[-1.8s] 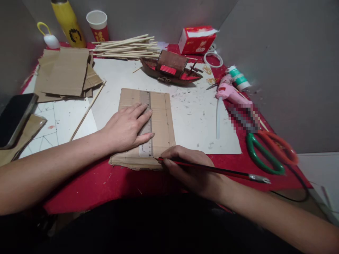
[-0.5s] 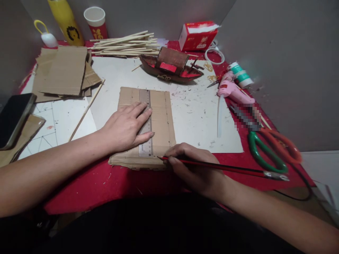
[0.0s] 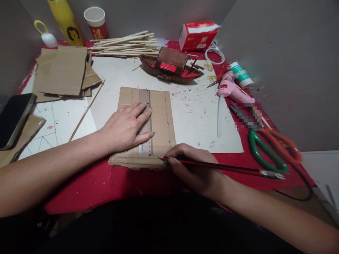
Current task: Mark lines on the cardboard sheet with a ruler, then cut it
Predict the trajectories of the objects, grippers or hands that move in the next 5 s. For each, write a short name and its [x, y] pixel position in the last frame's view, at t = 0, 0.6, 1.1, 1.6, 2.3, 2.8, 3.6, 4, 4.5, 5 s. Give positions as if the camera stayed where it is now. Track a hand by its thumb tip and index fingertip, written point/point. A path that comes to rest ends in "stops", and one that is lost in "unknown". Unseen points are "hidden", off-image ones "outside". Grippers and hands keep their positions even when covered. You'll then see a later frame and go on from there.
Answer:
clear plastic ruler: [146, 123] [145, 123] [141, 126] [126, 133] [116, 132] [118, 128] [134, 134] [127, 138] [134, 142] [142, 151]
red and black pencil: [220, 167] [221, 166] [218, 185] [204, 180] [198, 151] [200, 149] [194, 149] [200, 153] [203, 152] [202, 158]
marked cardboard sheet: [144, 127] [144, 127] [144, 127] [144, 127] [135, 122] [137, 122] [132, 119] [133, 120] stops
left hand: [151, 133]/[150, 110] [151, 133]/[150, 110] [138, 128]/[150, 117] [122, 134]/[132, 121] [112, 135]/[116, 128] [113, 134]/[117, 127] [137, 144]/[148, 137] [121, 157]/[125, 131] [119, 154]/[134, 145] [129, 164]/[141, 152]
right hand: [168, 158]/[170, 164] [170, 157]/[170, 164] [186, 174]/[183, 155] [178, 169]/[174, 155] [174, 151]/[172, 138] [176, 151]/[175, 137] [171, 146]/[171, 136] [175, 149]/[172, 139] [177, 145]/[174, 137] [175, 153]/[169, 146]

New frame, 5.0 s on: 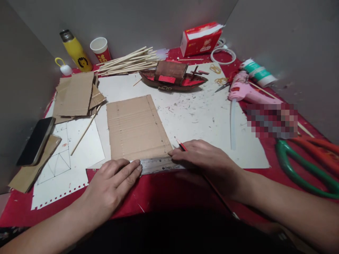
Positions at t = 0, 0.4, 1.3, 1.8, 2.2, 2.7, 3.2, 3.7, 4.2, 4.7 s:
clear plastic ruler: [143, 167] [144, 166] [139, 167] [143, 168] [153, 171] [176, 172] [163, 172] [159, 170] [161, 155] [166, 170]
red and black pencil: [206, 178] [207, 176] [209, 173] [214, 176] [228, 183] [280, 139] [228, 145] [232, 147] [244, 144] [274, 143]
marked cardboard sheet: [138, 133] [138, 133] [138, 133] [138, 133] [138, 133] [138, 133] [148, 131] [141, 121] [101, 105] hidden
left hand: [130, 180]/[142, 168] [129, 187]/[145, 172] [127, 184]/[136, 173] [124, 177]/[129, 167] [122, 179]/[128, 167] [109, 146]/[103, 135] [124, 137]/[119, 141] [137, 135]/[130, 138] [89, 129]/[90, 131] unknown
right hand: [177, 171]/[171, 162] [181, 165]/[170, 162] [187, 163]/[174, 155] [185, 168]/[177, 159] [189, 174]/[180, 160] [211, 134]/[210, 125] [188, 143]/[179, 132] [191, 139]/[180, 128] [198, 132]/[188, 123] [208, 133]/[194, 125]

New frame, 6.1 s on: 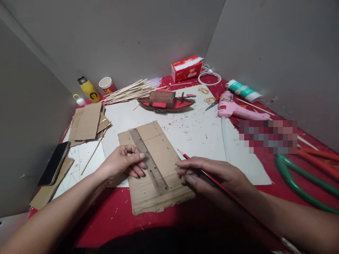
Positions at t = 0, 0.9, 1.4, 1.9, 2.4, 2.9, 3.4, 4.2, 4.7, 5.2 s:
red and black pencil: [233, 200] [227, 190] [252, 190] [231, 186] [228, 199] [223, 199] [225, 189] [230, 203] [234, 203] [245, 197]
left hand: [148, 155]/[140, 158] [156, 180]/[149, 146] [157, 179]/[150, 146] [157, 181]/[150, 146] [158, 181]/[150, 147] [157, 182]/[149, 148] [158, 182]/[149, 148] stops
right hand: [186, 174]/[175, 167] [188, 166]/[177, 160] [195, 164]/[175, 158] [182, 191]/[178, 193] [181, 193]/[179, 201] [179, 192]/[178, 200] [179, 187]/[181, 196] [180, 192]/[178, 200] [182, 192]/[181, 200] [184, 188]/[184, 196]

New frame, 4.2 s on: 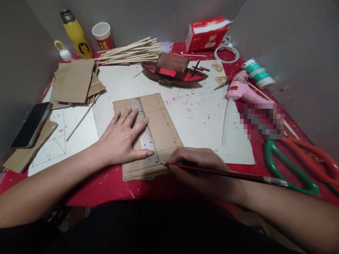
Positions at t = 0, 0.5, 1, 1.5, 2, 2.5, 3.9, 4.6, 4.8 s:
clear plastic ruler: [144, 131] [144, 131] [144, 131] [144, 131] [144, 131] [135, 134] [153, 168] [143, 140] [142, 144]
red and black pencil: [224, 173] [226, 173] [241, 168] [223, 172] [256, 171] [216, 155] [227, 196] [194, 155] [190, 152]
marked cardboard sheet: [147, 135] [147, 135] [147, 135] [147, 135] [147, 135] [147, 135] [147, 135] [145, 120] [141, 121]
left hand: [152, 154]/[146, 120] [152, 154]/[147, 120] [152, 154]/[146, 120] [152, 154]/[146, 120] [150, 149]/[146, 120] [133, 142]/[132, 122] [142, 183]/[153, 172] [135, 155]/[142, 143] [137, 161]/[144, 146]
right hand: [173, 163]/[170, 169] [175, 163]/[173, 170] [178, 160]/[176, 166] [173, 164]/[171, 169] [182, 152]/[175, 155] [187, 142]/[181, 133] [189, 177]/[184, 162] [174, 151]/[171, 132] [170, 149]/[169, 129]

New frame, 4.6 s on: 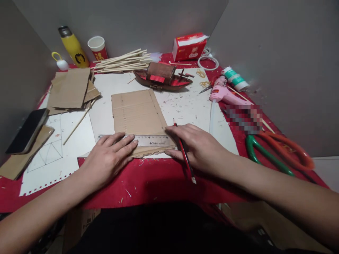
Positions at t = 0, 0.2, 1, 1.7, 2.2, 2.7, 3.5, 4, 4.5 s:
clear plastic ruler: [138, 141] [137, 144] [145, 150] [148, 148] [148, 149] [150, 150] stops
red and black pencil: [184, 152] [181, 149] [192, 156] [200, 150] [202, 150] [206, 154] hidden hidden [207, 153]
left hand: [130, 155]/[137, 143] [133, 161]/[139, 146] [135, 168]/[148, 156] [131, 170]/[145, 158] [130, 176]/[142, 162] [130, 176]/[143, 163] [130, 172]/[143, 158] stops
right hand: [167, 150]/[163, 132] [163, 148]/[161, 129] [179, 149]/[166, 138] [187, 141]/[173, 135] [185, 142]/[174, 137] [188, 143]/[177, 139] unknown

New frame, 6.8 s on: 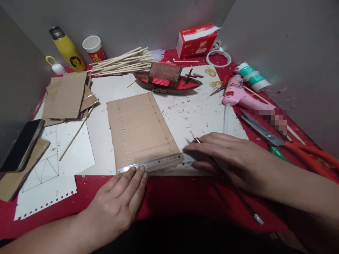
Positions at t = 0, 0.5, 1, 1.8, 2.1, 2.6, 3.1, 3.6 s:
red and black pencil: [226, 176] [252, 149] [236, 150] [237, 148] [263, 168] [226, 172] [223, 174] [223, 176]
left hand: [137, 194]/[148, 176] [136, 191]/[148, 174] [135, 190]/[149, 176] [134, 190]/[150, 176] [133, 192]/[149, 177] [135, 195]/[149, 178] [135, 198]/[149, 179] [129, 197]/[142, 178]
right hand: [198, 157]/[185, 152] [186, 146]/[180, 152] [182, 148]/[182, 156] [182, 147]/[184, 156] [196, 142]/[186, 143] [192, 161]/[184, 151] [196, 161]/[187, 155] [193, 163]/[186, 156]

